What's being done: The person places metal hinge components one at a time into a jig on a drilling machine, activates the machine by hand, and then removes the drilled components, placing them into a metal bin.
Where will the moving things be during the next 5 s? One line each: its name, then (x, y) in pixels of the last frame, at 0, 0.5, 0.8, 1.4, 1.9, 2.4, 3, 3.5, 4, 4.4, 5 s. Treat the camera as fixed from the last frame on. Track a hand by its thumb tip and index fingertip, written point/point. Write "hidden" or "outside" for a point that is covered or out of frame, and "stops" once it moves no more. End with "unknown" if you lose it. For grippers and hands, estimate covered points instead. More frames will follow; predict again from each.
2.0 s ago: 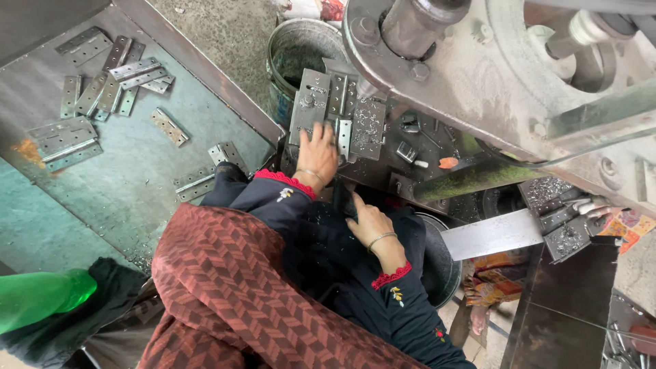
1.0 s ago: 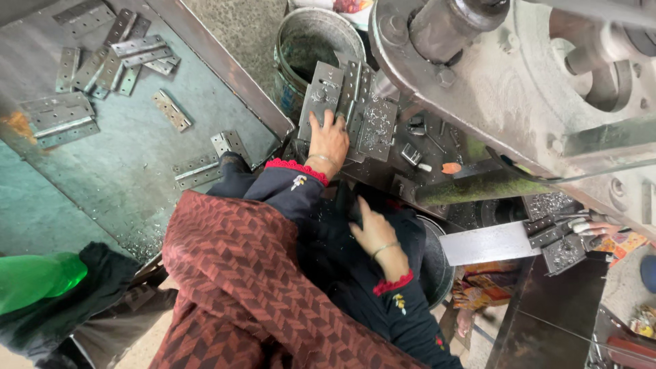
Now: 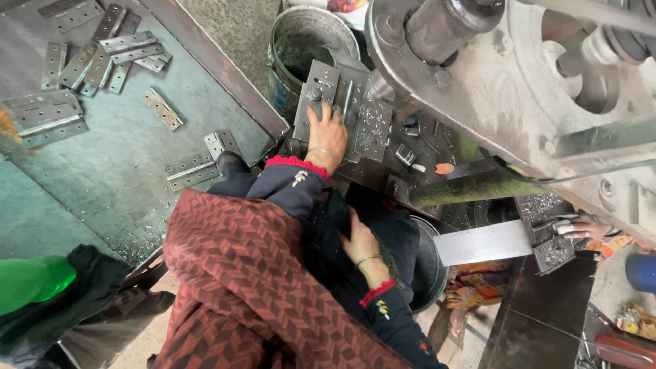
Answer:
steel hinge with holes: (347, 100) (352, 98) (348, 104) (344, 134) (375, 149) (340, 138) (345, 126) (347, 112) (346, 102) (347, 100) (352, 100)
left hand: (342, 129)/(338, 120) (344, 125)/(339, 113) (343, 131)/(337, 121) (336, 160)/(335, 147) (348, 143)/(350, 135) (336, 152)/(337, 135) (342, 142)/(337, 131) (345, 130)/(340, 121) (340, 120)/(335, 113) (340, 133)/(335, 120) (320, 125)/(316, 107)
right hand: (341, 237)/(352, 206) (336, 240)/(349, 210) (346, 229)/(356, 199) (345, 228)/(357, 197) (380, 171)/(384, 161) (349, 167)/(350, 149) (343, 239)/(355, 209) (345, 233)/(355, 203) stops

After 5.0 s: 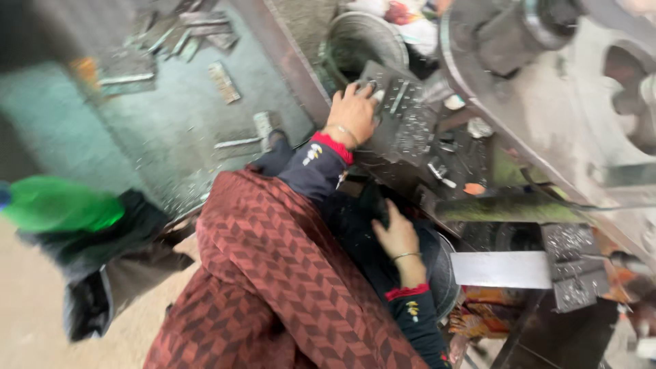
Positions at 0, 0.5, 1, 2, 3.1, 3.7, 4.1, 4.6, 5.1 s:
steel hinge with holes: (400, 97) (400, 97) (400, 97) (400, 97) (407, 93) (407, 78) hidden hidden hidden
steel hinge with holes: (237, 145) (246, 145) (237, 147) (391, 137) (395, 128) (395, 112) (398, 106) (402, 102) (386, 135)
black padded drill lever handle: (374, 203) (375, 202) (379, 202) (378, 208) (372, 216) (374, 209) (364, 215) (360, 218) (375, 206)
left hand: (370, 119)/(368, 101) (238, 147)/(239, 129) (235, 141)/(234, 117) (382, 151)/(374, 142) (382, 144)/(382, 132) (388, 128)/(386, 118) (388, 130)/(384, 119) (390, 126)/(390, 112) (371, 161)/(371, 150)
right hand: (373, 224)/(386, 199) (376, 219)/(388, 195) (378, 222)/(392, 197) (377, 229)/(391, 203) (371, 234)/(387, 208) (374, 230)/(388, 206) (363, 239)/(379, 212) (360, 240)/(377, 215) (373, 225)/(388, 199)

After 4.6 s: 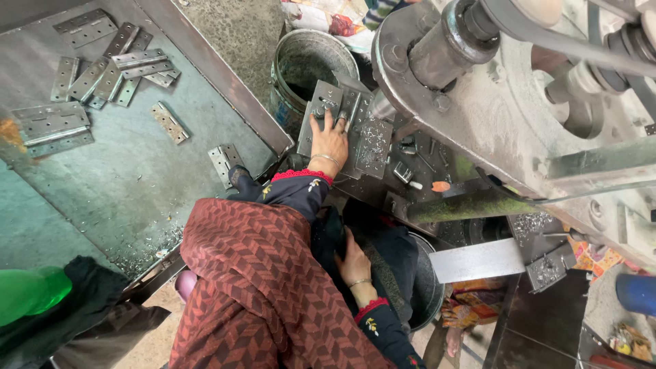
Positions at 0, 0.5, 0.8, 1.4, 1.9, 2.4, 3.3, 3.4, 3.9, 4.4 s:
steel hinge with holes: (353, 111) (342, 145) (339, 159) (373, 159) (342, 141) (344, 136) (348, 115) (346, 117) (349, 110) (352, 111)
black padded drill lever handle: (333, 231) (344, 217) (343, 219) (345, 220) (345, 220) (345, 225) (338, 225) (343, 225) (339, 227) (343, 217)
left hand: (346, 135)/(345, 121) (333, 174)/(331, 162) (332, 183)/(330, 171) (341, 155)/(343, 138) (336, 162)/(335, 149) (337, 157)/(336, 142) (343, 147)/(340, 135) (343, 149)/(338, 136) (339, 132)/(338, 116) (228, 153)/(223, 139)
right hand: (336, 253)/(349, 225) (345, 237)/(356, 208) (342, 240)/(354, 212) (378, 177)/(388, 169) (353, 209)/(357, 189) (344, 245)/(356, 217) (341, 249)/(352, 219) (344, 245)/(355, 216) (340, 249)/(352, 220) (345, 239)/(355, 211)

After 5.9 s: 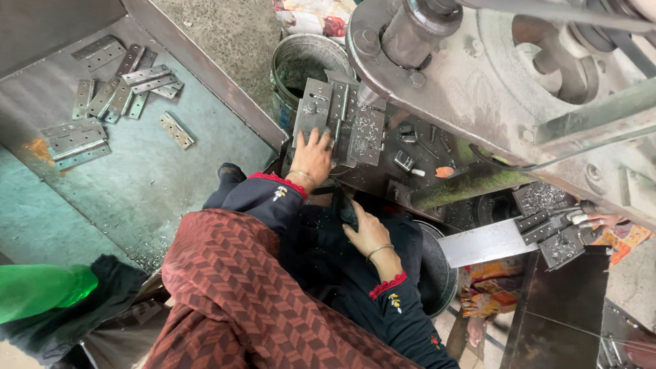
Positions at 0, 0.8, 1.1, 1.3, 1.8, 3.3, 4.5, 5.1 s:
steel hinge with holes: (344, 103) (342, 84) (341, 82) hidden hidden hidden hidden hidden
steel hinge with holes: (337, 144) (338, 118) (338, 115) (339, 107) (341, 109) (334, 145) (334, 139) (336, 136)
black padded drill lever handle: (345, 209) (340, 211) (338, 215) (337, 211) (343, 205) (342, 206) (339, 201) (336, 225)
left hand: (330, 157)/(328, 144) (334, 139)/(334, 127) (334, 137)/(333, 126) (333, 133)/(332, 124) (335, 136)/(334, 122) (325, 172)/(323, 164) (331, 161)/(330, 142) (330, 154)/(329, 143)
right hand: (345, 228)/(355, 200) (343, 233)/(352, 205) (340, 236)/(350, 207) (342, 232)/(349, 204) (344, 225)/(354, 199) (342, 225)/(352, 196) (341, 173)/(339, 152) (338, 249)/(347, 214)

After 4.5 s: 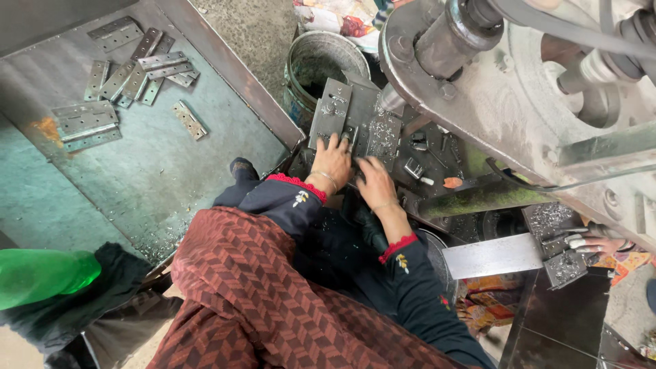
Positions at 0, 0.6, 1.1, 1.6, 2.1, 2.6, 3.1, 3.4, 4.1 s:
steel hinge with holes: (353, 142) (354, 140) (354, 124) (360, 114) (359, 104) stops
folded steel hinge with holes: (190, 120) (190, 120) (190, 120) (190, 120) (190, 120) (190, 120) (190, 111) (236, 134) (244, 124)
black padded drill lever handle: (354, 206) (347, 228) (342, 225) (344, 224) (340, 224) (354, 214) stops
left hand: (347, 164)/(347, 146) (347, 157)/(345, 146) (351, 141)/(348, 131) (355, 135)/(352, 126) (353, 132)/(349, 119) (280, 101)/(276, 85) (204, 125)/(193, 108) (225, 149)/(230, 127) (239, 121)/(231, 93)
right hand: (357, 178)/(358, 157) (347, 253)/(359, 218) (345, 247)/(358, 217) (346, 246)/(358, 216) (344, 245)/(357, 218) (356, 232)/(366, 207) (356, 230)/(365, 204) (356, 229)/(365, 203) (350, 233)/(361, 206)

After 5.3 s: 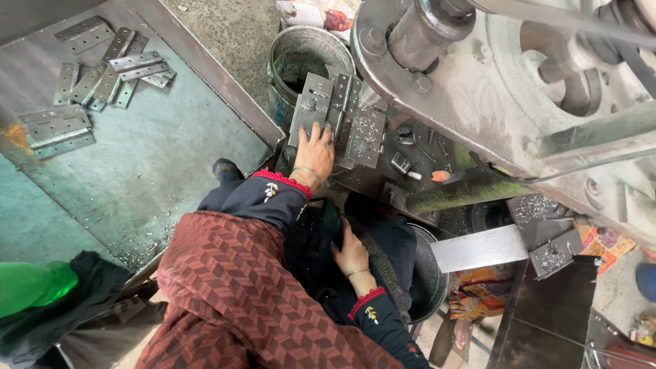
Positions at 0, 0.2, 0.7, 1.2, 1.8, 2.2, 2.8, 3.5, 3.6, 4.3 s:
steel hinge with holes: (345, 94) (345, 92) (351, 86) (347, 79) hidden hidden hidden hidden hidden hidden
folded steel hinge with holes: (335, 134) (335, 131) (342, 124) (339, 115) (342, 112) (345, 105) (340, 119) (339, 149) (336, 145) (334, 141)
black padded drill lever handle: (331, 221) (338, 214) (337, 216) (331, 220) (330, 223) (338, 214) (341, 208) stops
left hand: (331, 147)/(329, 131) (332, 143)/(330, 128) (335, 137)/(332, 127) (334, 138)/(329, 130) (337, 133)/(332, 127) (337, 131)/(336, 118) (335, 147)/(331, 138) (335, 153)/(335, 142) (332, 150)/(333, 141) (331, 157)/(332, 142)
right hand: (333, 245)/(347, 215) (339, 235)/(351, 207) (339, 239)/(350, 209) (333, 241)/(345, 212) (333, 244)/(345, 215) (340, 232)/(349, 206) (341, 228)/(352, 201) (343, 223)/(354, 198) (350, 210)/(362, 189) (341, 172)/(341, 156)

